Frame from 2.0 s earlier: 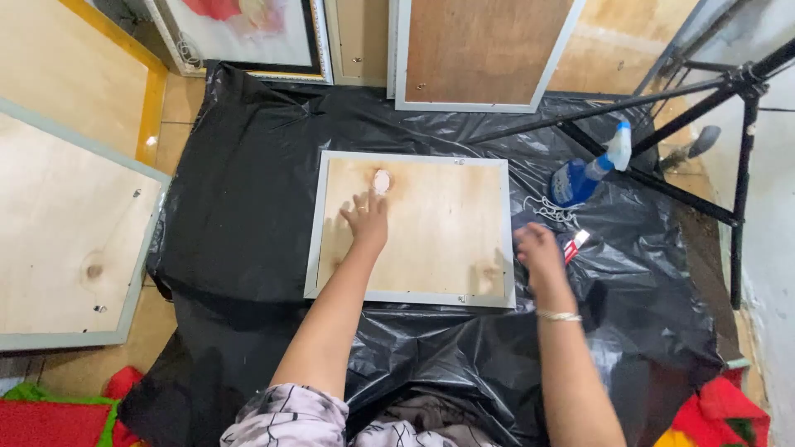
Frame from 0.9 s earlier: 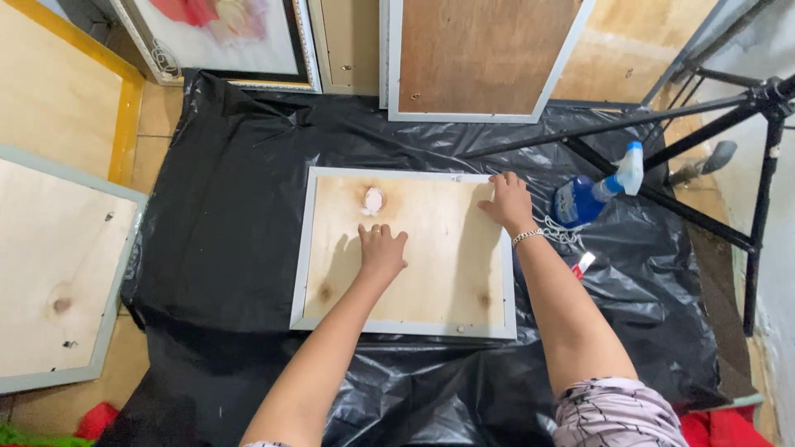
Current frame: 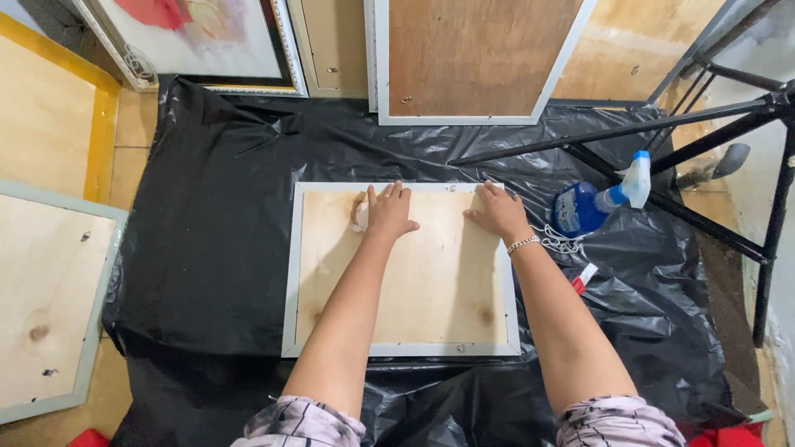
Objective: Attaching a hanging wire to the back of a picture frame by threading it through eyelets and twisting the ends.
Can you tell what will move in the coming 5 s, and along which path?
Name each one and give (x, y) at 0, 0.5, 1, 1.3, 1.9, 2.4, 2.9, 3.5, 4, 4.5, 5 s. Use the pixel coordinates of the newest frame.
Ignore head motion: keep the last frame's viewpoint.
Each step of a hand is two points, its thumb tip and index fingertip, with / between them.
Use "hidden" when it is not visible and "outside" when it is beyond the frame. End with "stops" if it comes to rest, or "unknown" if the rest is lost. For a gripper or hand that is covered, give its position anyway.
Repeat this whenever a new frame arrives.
left hand: (416, 226)/(407, 192) (413, 230)/(408, 192) (383, 221)/(358, 188) (381, 227)/(363, 191) (350, 220)/(335, 188) (350, 213)/(339, 191) (349, 219)/(338, 190) (338, 208)/(334, 193) (322, 207)/(334, 197) (321, 220)/(335, 197) (374, 293)/(360, 232)
right hand: (469, 212)/(477, 188) (465, 213)/(475, 187) (467, 213)/(476, 190) (465, 200)/(479, 186) (369, 212)/(362, 187) (363, 206)/(364, 188) (365, 208)/(364, 188) (364, 212)/(358, 193) (367, 213)/(358, 196) (364, 214)/(356, 193) (376, 222)/(365, 196)

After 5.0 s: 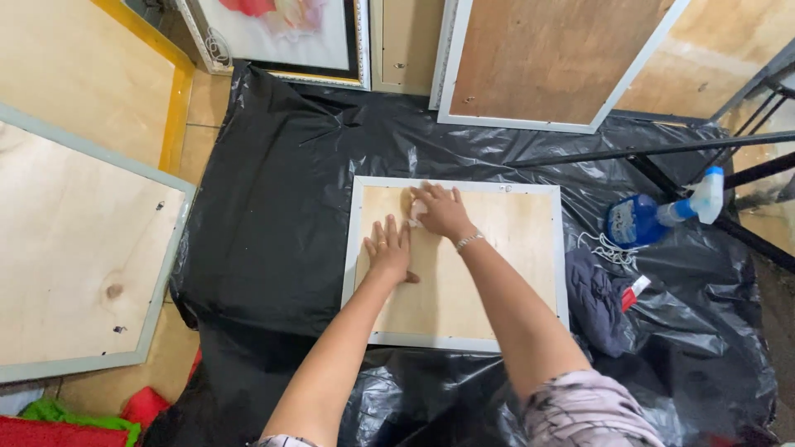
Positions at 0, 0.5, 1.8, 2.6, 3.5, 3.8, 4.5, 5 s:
left hand: (414, 284)/(404, 225) (417, 277)/(403, 230) (360, 298)/(333, 282) (379, 311)/(364, 278) (405, 328)/(403, 295) (404, 329)/(403, 295) (399, 322)/(398, 290) (357, 296)/(321, 293)
right hand: (420, 216)/(411, 191) (518, 249)/(529, 221) (550, 311)/(576, 305) (523, 322)/(535, 289) (468, 343)/(463, 308) (472, 336)/(465, 308) (500, 307)/(505, 273) (535, 312)/(557, 300)

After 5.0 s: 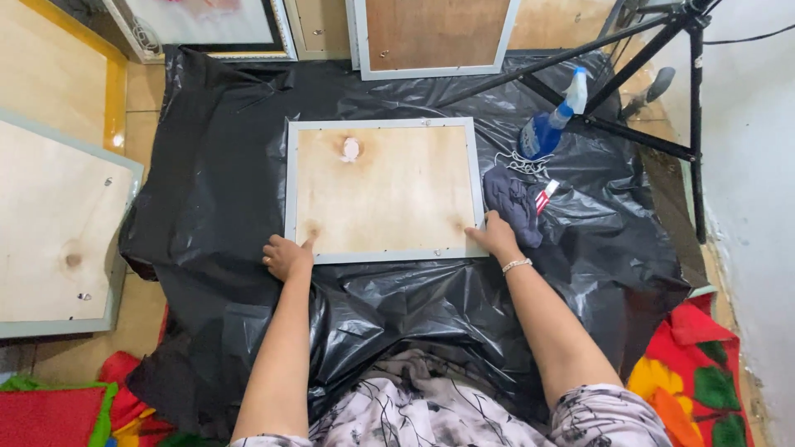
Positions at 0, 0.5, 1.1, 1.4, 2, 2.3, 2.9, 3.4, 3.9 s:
white hanging cord: (523, 164) (523, 164) (523, 164) (523, 164) (523, 164) (523, 164) (524, 155) (524, 137) (433, 161)
left hand: (310, 238)/(277, 241) (300, 237)/(273, 234) (254, 236)/(243, 218) (302, 202)/(296, 183) (368, 240)/(341, 213) (370, 238)/(344, 214) (393, 233)/(369, 194) stops
right hand: (468, 229)/(487, 218) (461, 240)/(473, 221) (537, 217)/(536, 206) (523, 205)/(525, 196) (480, 210)/(481, 207) (462, 225)/(474, 215) (494, 169)/(498, 163) (523, 160)/(527, 145) (458, 163)/(450, 148)

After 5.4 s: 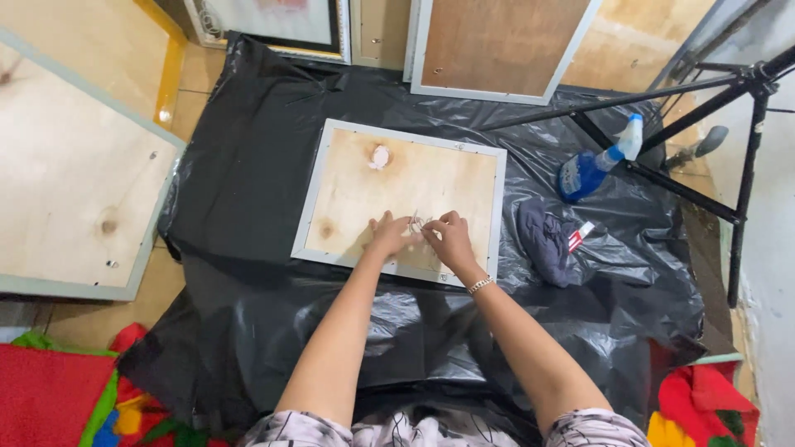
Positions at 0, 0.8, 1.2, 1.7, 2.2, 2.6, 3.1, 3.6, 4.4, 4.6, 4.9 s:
white hanging cord: (419, 227) (466, 217) (423, 215) (428, 235) (370, 217) (423, 167) (434, 171) (432, 180) stops
left hand: (423, 236)/(415, 220) (346, 201)/(340, 207) (246, 185)/(244, 181) (434, 217)/(436, 230) (351, 214)/(346, 229) (437, 97)/(416, 30) (436, 254)/(439, 248) (442, 280)/(444, 270) (439, 279)/(436, 272) stops
right hand: (424, 233)/(425, 230) (556, 205)/(550, 209) (549, 212)/(550, 213) (455, 223)/(452, 224) (468, 288)/(466, 291) (473, 227)/(465, 234) (473, 232)/(469, 230) (454, 262)/(460, 257) (448, 272)/(450, 267) (449, 273)/(449, 270) (448, 278)/(449, 274)

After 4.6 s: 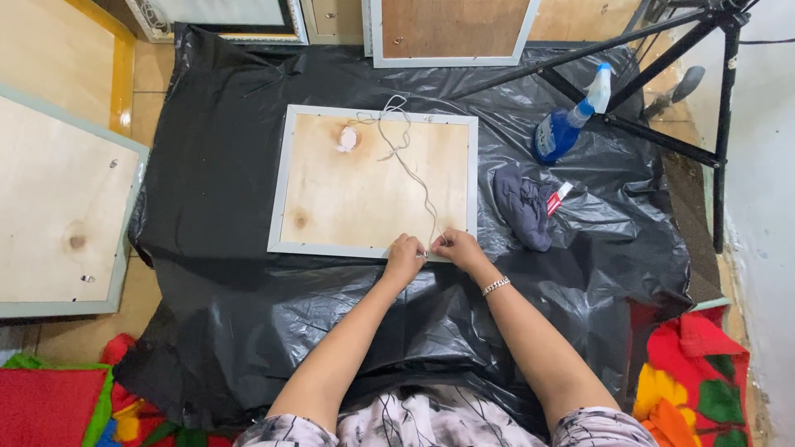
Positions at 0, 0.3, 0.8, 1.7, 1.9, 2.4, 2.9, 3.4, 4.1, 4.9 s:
left hand: (424, 261)/(421, 253) (424, 262)/(421, 256) (424, 261)/(420, 252) (426, 262)/(422, 253) (424, 259)/(422, 254) (406, 241)/(405, 242) (416, 215)/(414, 214) (427, 220)/(420, 219) (439, 235)/(424, 225) (426, 231)/(425, 228)
right hand: (432, 252)/(433, 249) (433, 258)/(434, 254) (434, 256)/(435, 252) (429, 255)/(433, 250) (429, 255)/(432, 250) (431, 246)/(421, 237) (453, 208)/(449, 206) (462, 197)/(455, 194) (478, 196)/(486, 188) (438, 226)/(436, 223)

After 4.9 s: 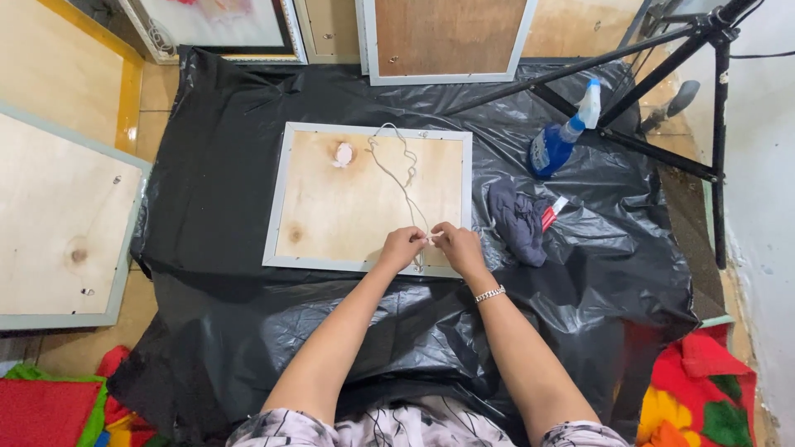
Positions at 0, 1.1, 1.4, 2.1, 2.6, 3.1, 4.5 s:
left hand: (425, 243)/(425, 241) (416, 243)/(415, 241) (413, 242)/(412, 241) (410, 242)/(409, 240) (410, 241)/(411, 240) (414, 239)/(414, 239) (420, 239)/(419, 239)
right hand: (437, 239)/(434, 235) (414, 261)/(413, 258) (419, 255)/(418, 253) (443, 226)/(439, 233) (417, 251)/(418, 245) (418, 242)/(418, 240) (407, 262)/(412, 252)

